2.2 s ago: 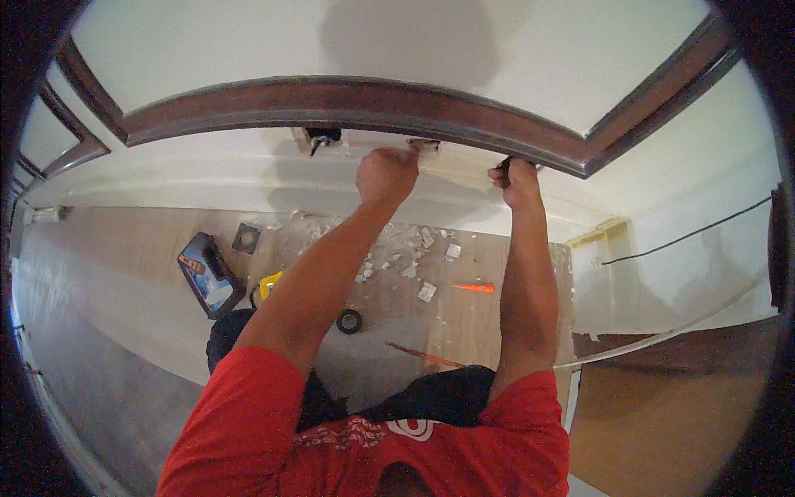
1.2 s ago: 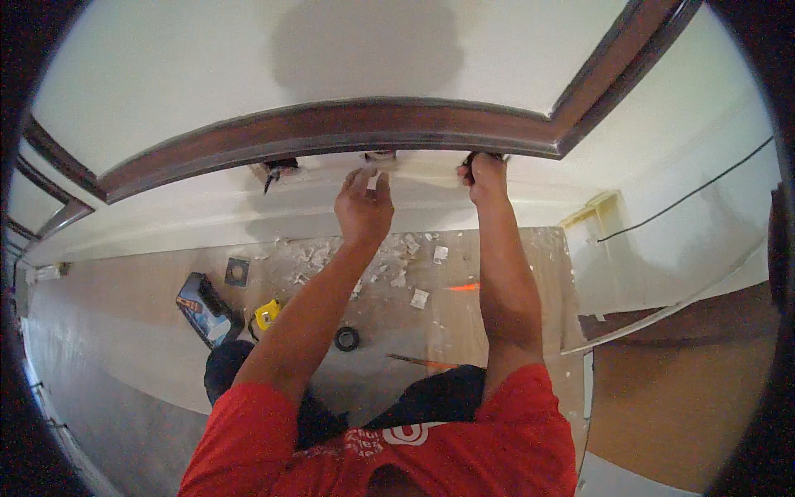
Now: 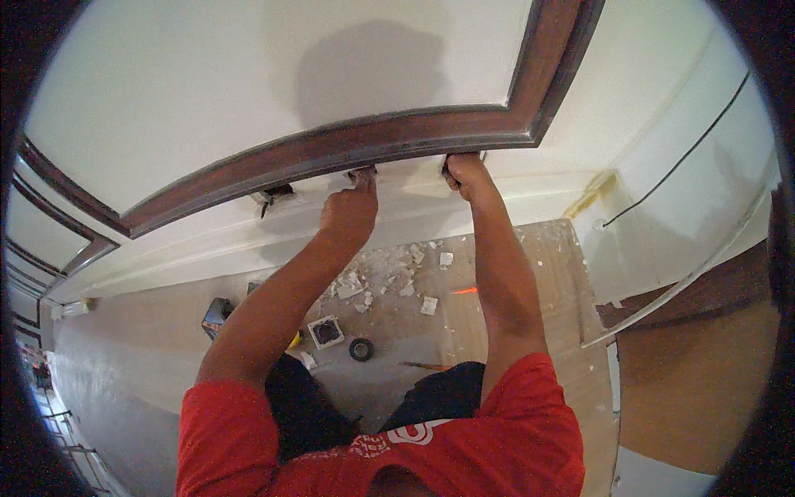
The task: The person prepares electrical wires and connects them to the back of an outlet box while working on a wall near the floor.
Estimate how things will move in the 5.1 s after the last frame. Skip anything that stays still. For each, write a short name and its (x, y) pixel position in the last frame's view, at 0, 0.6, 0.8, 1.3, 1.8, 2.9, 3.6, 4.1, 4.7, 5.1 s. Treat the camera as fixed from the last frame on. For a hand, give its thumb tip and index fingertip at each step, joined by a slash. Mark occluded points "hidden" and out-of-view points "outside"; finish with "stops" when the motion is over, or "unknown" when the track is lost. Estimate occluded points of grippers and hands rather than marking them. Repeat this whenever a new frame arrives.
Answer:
left hand: (357, 209)/(363, 172) (383, 219)/(368, 175) (394, 220)/(370, 178) (389, 225)/(368, 181) (365, 232)/(358, 214) (355, 237)/(350, 240) (338, 225)/(341, 226) (343, 232)/(347, 235) (363, 227)/(367, 232) (350, 228)/(355, 242)
right hand: (447, 153)/(445, 157) (454, 143)/(446, 152) (456, 143)/(450, 156) (455, 144)/(445, 154) (397, 203)/(396, 190) (360, 205)/(360, 176) (366, 206)/(362, 179) (364, 178)/(376, 174) (377, 177)/(385, 176) (377, 179)/(380, 188)

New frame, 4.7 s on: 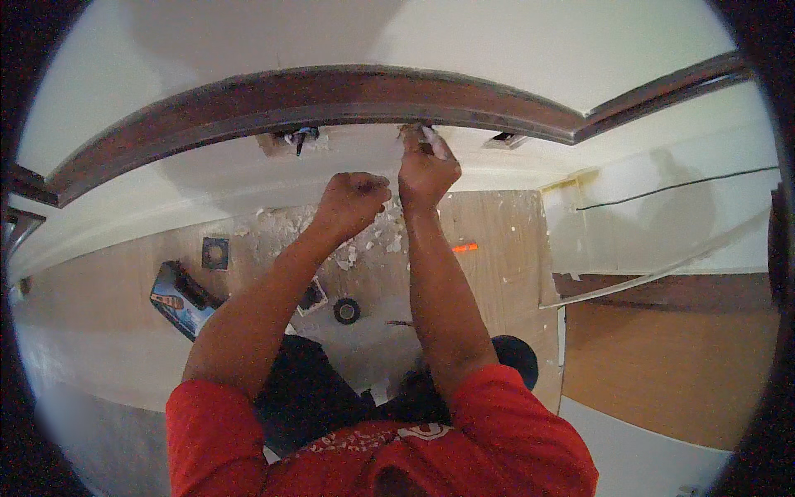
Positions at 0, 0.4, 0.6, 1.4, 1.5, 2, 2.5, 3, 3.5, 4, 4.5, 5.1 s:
left hand: (389, 187)/(385, 190) (380, 189)/(377, 204) (381, 186)/(374, 201) (338, 261)/(323, 248) (315, 269)/(299, 255) (278, 300)/(260, 292) (302, 290)/(288, 277) (315, 188)/(283, 163) (306, 180)/(294, 141) (328, 164)/(308, 127) (323, 165)/(313, 136) (323, 177)/(316, 154)
right hand: (416, 132)/(421, 132) (411, 133)/(409, 143) (404, 122)/(409, 135) (416, 274)/(422, 270) (396, 280)/(401, 276) (385, 313)/(387, 308) (408, 311)/(410, 306) (403, 328)/(396, 302) (389, 366)/(382, 338) (388, 369)/(365, 335) (382, 362)/(357, 331) (377, 356)/(354, 324)

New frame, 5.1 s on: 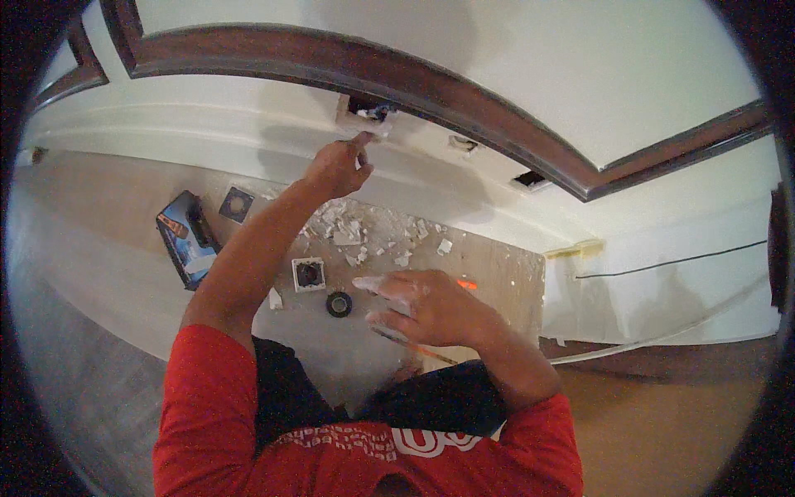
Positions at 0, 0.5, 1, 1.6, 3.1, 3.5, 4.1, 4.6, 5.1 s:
white electrical cable with black-taped wire ends: (374, 113) (374, 113) (374, 113) (374, 113) (378, 113) (373, 120) (370, 115) (352, 165) (356, 155)
left hand: (368, 164)/(369, 142) (349, 164)/(352, 149) (331, 160)/(330, 154) (367, 161)/(371, 151) (389, 168)/(394, 157) (383, 173)/(388, 162) (359, 109)/(367, 113) (358, 161)/(362, 152) (360, 154)/(352, 133)
right hand: (375, 319)/(362, 281) (375, 302)/(360, 270) (357, 301)/(347, 273) (361, 300)/(353, 275) (370, 309)/(359, 283) (366, 310)/(352, 281) (353, 323)/(345, 291) (364, 338)/(356, 301) (390, 294)/(390, 265)

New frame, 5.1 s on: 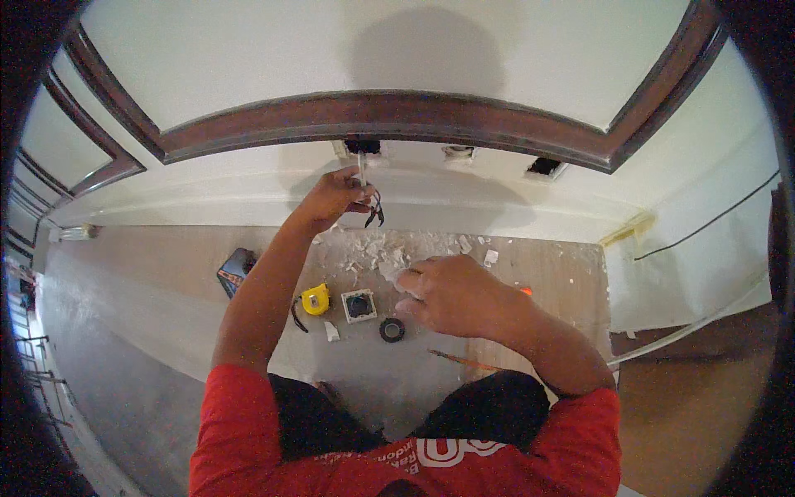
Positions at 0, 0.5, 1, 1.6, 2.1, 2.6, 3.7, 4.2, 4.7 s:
white electrical cable with black-taped wire ends: (366, 190) (361, 186) (372, 190) (396, 187) (405, 186) (390, 177) (398, 182) (407, 178) (403, 171)
strip of black electrical tape: hidden hidden hidden hidden (414, 200) (414, 181) (423, 187) (431, 181) (428, 174)
left hand: (371, 189)/(365, 171) (356, 187)/(365, 177) (356, 195)/(369, 188) (383, 214)/(391, 205) (391, 191)/(404, 177) (396, 179)/(393, 173) (402, 188)/(405, 182) (402, 182)/(402, 181) (400, 175)/(404, 172)
right hand: (404, 311)/(406, 284) (427, 233)/(433, 239) (390, 187)/(378, 199) (416, 177)/(412, 186) (458, 233)/(460, 240) (480, 342)/(487, 340) (439, 263)/(439, 271) (418, 182)/(419, 187) (415, 180)/(414, 177)

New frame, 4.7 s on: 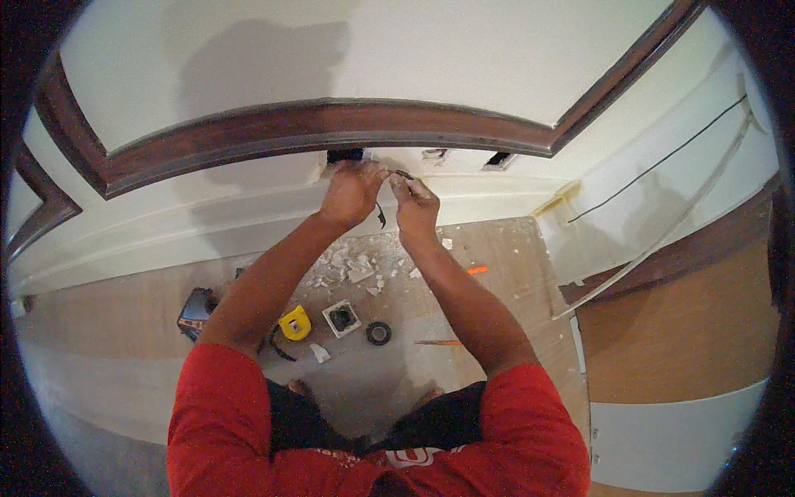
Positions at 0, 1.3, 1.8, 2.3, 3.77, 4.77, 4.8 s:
white electrical cable with black-taped wire ends: (378, 175) (367, 177) (362, 176) (373, 183) (370, 190) (372, 175) (374, 176)
strip of black electrical tape: (405, 175) (385, 189) (383, 181) (418, 180) (416, 184) (422, 183) (427, 180)
right hand: (392, 182)/(390, 180) (388, 214)/(391, 212) (389, 203)/(390, 197) (449, 169)/(443, 168) (457, 155)/(454, 162) (446, 190)/(445, 191) (455, 177)/(453, 178)

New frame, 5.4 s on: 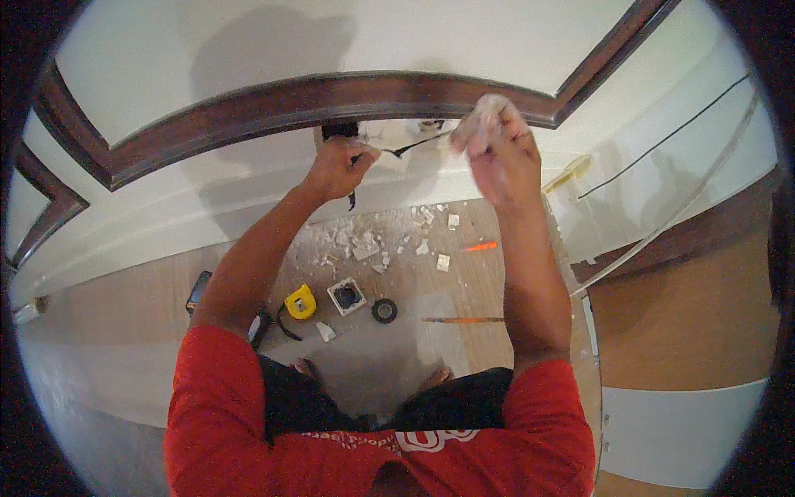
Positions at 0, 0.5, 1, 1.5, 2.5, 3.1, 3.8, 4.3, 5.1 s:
white electrical cable with black-taped wire ends: (366, 153) (368, 160) (364, 148) (377, 146) (372, 140) (372, 134) (366, 149) stops
strip of black electrical tape: (421, 142) (435, 147) (420, 156) (410, 179) (400, 185) (404, 186) (387, 164) (395, 163) (388, 181)
left hand: (375, 157)/(369, 160) (375, 159)/(373, 158) (373, 147)/(371, 148) (379, 148)/(373, 150) (377, 142)/(374, 143) (372, 138)/(369, 138) (370, 151)/(372, 149) stops
right hand: (467, 137)/(469, 138) (496, 127)/(490, 132) (462, 166)/(464, 161) (423, 214)/(430, 215) (414, 246)/(423, 243) (418, 269)/(420, 267) (383, 182)/(377, 174) (400, 186)/(403, 181) (391, 234)/(394, 229)

